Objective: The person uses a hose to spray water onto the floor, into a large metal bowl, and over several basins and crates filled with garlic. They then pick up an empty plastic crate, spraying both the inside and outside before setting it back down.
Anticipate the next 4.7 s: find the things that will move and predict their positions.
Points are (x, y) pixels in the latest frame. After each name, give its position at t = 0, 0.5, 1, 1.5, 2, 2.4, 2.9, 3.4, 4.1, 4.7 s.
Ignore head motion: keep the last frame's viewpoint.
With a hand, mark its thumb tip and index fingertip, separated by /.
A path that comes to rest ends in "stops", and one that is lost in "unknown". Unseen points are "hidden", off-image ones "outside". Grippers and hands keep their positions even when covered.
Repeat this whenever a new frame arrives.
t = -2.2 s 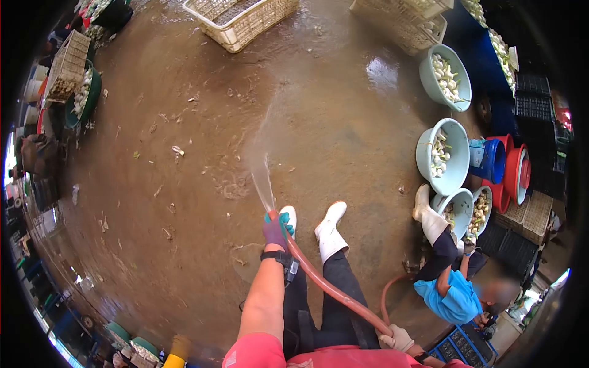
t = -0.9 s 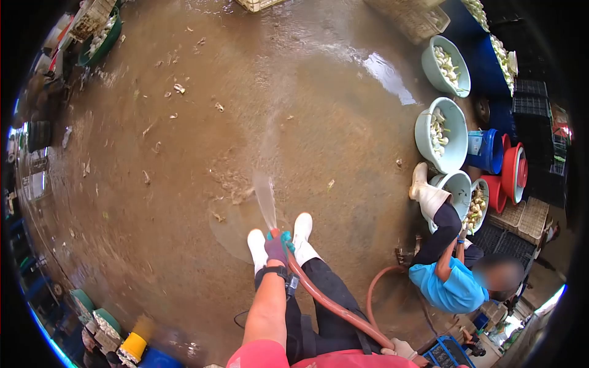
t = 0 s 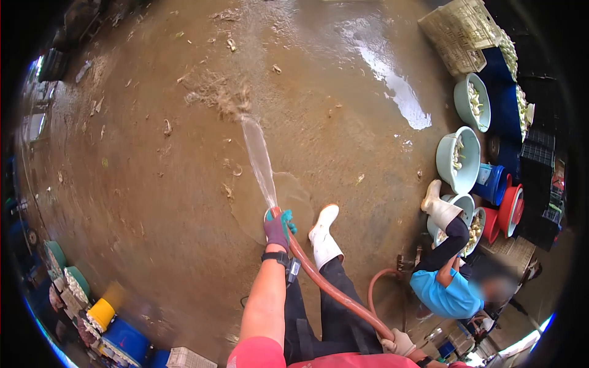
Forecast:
red rubber hose: (326, 287) (318, 301) (284, 285) (277, 304) (246, 301) (252, 288) (276, 294) (278, 291) (255, 225) (288, 158)
left hand: (288, 212)/(283, 210) (271, 239)/(268, 239) (228, 223)/(224, 223) (220, 260)/(219, 261) (181, 262)/(182, 261) (193, 233)/(190, 233) (222, 236)/(220, 238) (224, 230)/(221, 231) (205, 143)/(201, 142) (247, 89)/(247, 92)
right hand: (380, 342)/(390, 337) (380, 345)/(391, 338) (358, 332)/(374, 323) (352, 333)/(368, 323) (319, 323)/(335, 310) (332, 323)/(350, 314) (355, 332)/(371, 323) (360, 332)/(376, 322) (341, 293)/(356, 287) (376, 250)/(385, 256)

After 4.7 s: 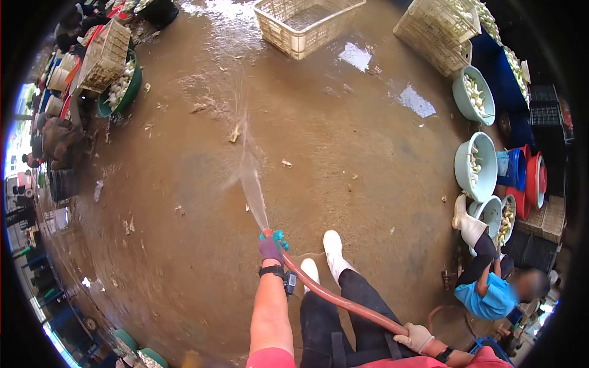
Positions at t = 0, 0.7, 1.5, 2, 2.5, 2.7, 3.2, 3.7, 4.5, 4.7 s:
red rubber hose: (326, 295) (232, 253) (237, 257) (281, 216) (340, 230) (358, 204) (387, 162) (383, 38) outside outside
left hand: (272, 230)/(274, 232) (197, 185)/(196, 187) (199, 200)/(205, 204) (241, 151)/(245, 156) (297, 161)/(300, 166) (325, 134)/(326, 138) (356, 104)/(360, 112) (366, 18)/(364, 18) outside outside
right hand: (394, 339)/(404, 333) (308, 321)/(322, 316) (316, 311)/(340, 306) (362, 283)/(378, 284) (418, 293)/(424, 299) (426, 284)/(429, 293) (454, 246)/(452, 266) (439, 84)/(445, 117) outside outside

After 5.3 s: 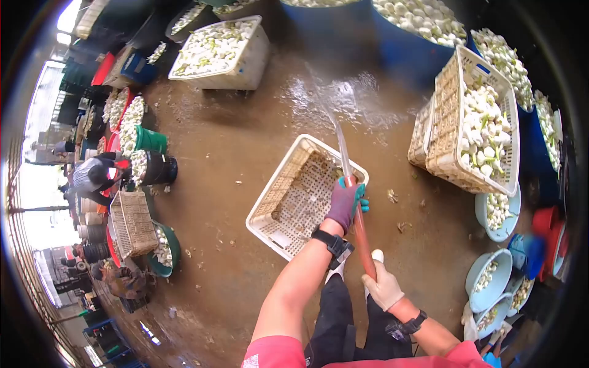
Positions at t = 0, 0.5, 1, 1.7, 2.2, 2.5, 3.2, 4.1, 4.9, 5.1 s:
red rubber hose: (361, 235) (358, 265) (349, 268) (365, 262) (331, 255) (325, 250) (343, 255) (319, 293) (291, 320) (298, 315)
empty cream plastic crate: (302, 198) (302, 198) (302, 198) (305, 199) (256, 154) (246, 160) (277, 187) (273, 226) (276, 236) (280, 235)
left hand: (363, 184)/(355, 182) (343, 203)/(343, 195) (333, 201)/(329, 198) (343, 161)/(342, 160) (240, 174)/(241, 173) (242, 195)/(240, 194) (250, 224)/(247, 215) (240, 260)/(242, 259) (237, 278)/(240, 278) (241, 277)/(243, 276)
right hand: (366, 277)/(372, 263) (363, 307)/(371, 300) (358, 303)/(367, 300) (365, 298)/(376, 289) (345, 294)/(354, 285) (339, 285)/(349, 279) (356, 305)/(364, 294) (335, 331)/(343, 324) (310, 340)/(319, 335) (316, 335)/(327, 330)

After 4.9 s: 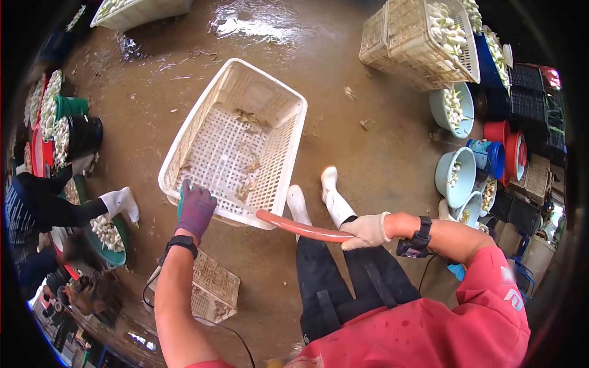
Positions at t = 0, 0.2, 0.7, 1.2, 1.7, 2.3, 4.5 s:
red rubber hose: (304, 231) (309, 222) (295, 197) (357, 160) (367, 171) (380, 165) (309, 224)
empty cream plastic crate: (236, 145) (244, 141) (259, 127) (258, 128) (250, 182) (112, 204) (176, 114)
left hand: (207, 204)/(209, 203) (212, 196)/(214, 196) (229, 182)/(229, 182) (224, 176)/(226, 179) (231, 199)/(229, 195) (164, 233)/(164, 220) (173, 161)/(170, 158)
right hand: (344, 246)/(346, 238) (346, 239)/(351, 231) (337, 229)/(339, 220) (385, 207)/(387, 202) (382, 216)/(386, 215) (388, 202)/(392, 204) (343, 249)/(349, 241)

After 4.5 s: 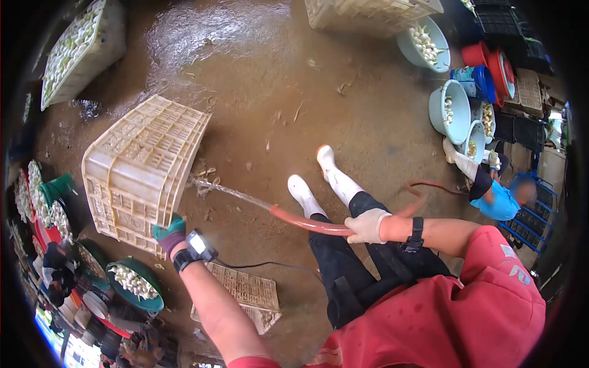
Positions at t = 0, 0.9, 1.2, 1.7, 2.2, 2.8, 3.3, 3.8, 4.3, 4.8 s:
red rubber hose: (311, 225) (419, 150) (440, 141) (418, 156) (419, 150) (429, 182) (427, 190) (444, 178) (474, 180) (512, 171)
empty cream plastic crate: (143, 173) (295, 278) (315, 285) (319, 290) (333, 288) (463, 262) (463, 262) (463, 262) hidden hidden
left hand: (163, 212)/(160, 209) (301, 308)/(291, 306) (335, 308)/(319, 312) (344, 319)/(336, 322) (375, 307)/(371, 304) (416, 164)/(392, 152) (410, 125)/(398, 121) (415, 94)/(409, 96) (458, 81)/(449, 79) (512, 62)/(509, 63)
right hand: (352, 240)/(357, 228) (429, 184)/(433, 183) (446, 174)/(448, 172) (434, 186)/(440, 180) (436, 179)/(443, 172) (447, 213)/(448, 203) (450, 231)/(448, 224) (467, 226)/(466, 219) (484, 228)/(482, 221) (504, 218)/(499, 209)

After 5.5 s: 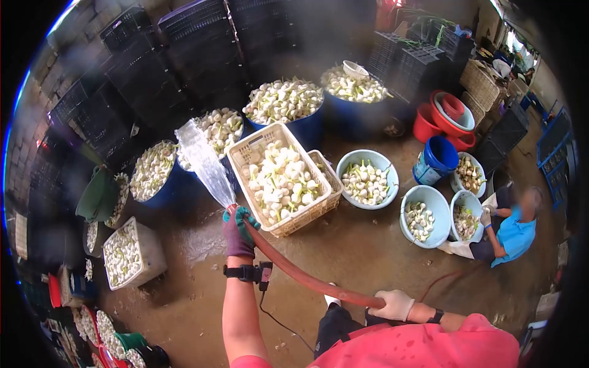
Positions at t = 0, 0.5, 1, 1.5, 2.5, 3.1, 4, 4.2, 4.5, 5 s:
red rubber hose: (299, 276) (326, 247) (351, 210) (364, 219) (415, 180) (416, 174) (384, 202) (366, 210) (322, 230) (242, 276)
left hand: (241, 208)/(238, 209) (290, 177)/(287, 177) (318, 138)/(316, 139) (337, 155)/(336, 157) (400, 122)/(398, 123) (401, 114)/(398, 114) (343, 144)/(341, 145) (317, 156)/(314, 157) (266, 185)/(262, 187) (188, 229)/(186, 230)
right hand: (371, 312)/(377, 303) (384, 298)/(389, 293) (400, 268)/(404, 265) (410, 277)/(414, 274) (441, 242)/(443, 244) (441, 236)/(442, 240) (431, 251)/(432, 250) (422, 253)/(423, 250) (394, 266)/(398, 260) (322, 304)/(333, 297)

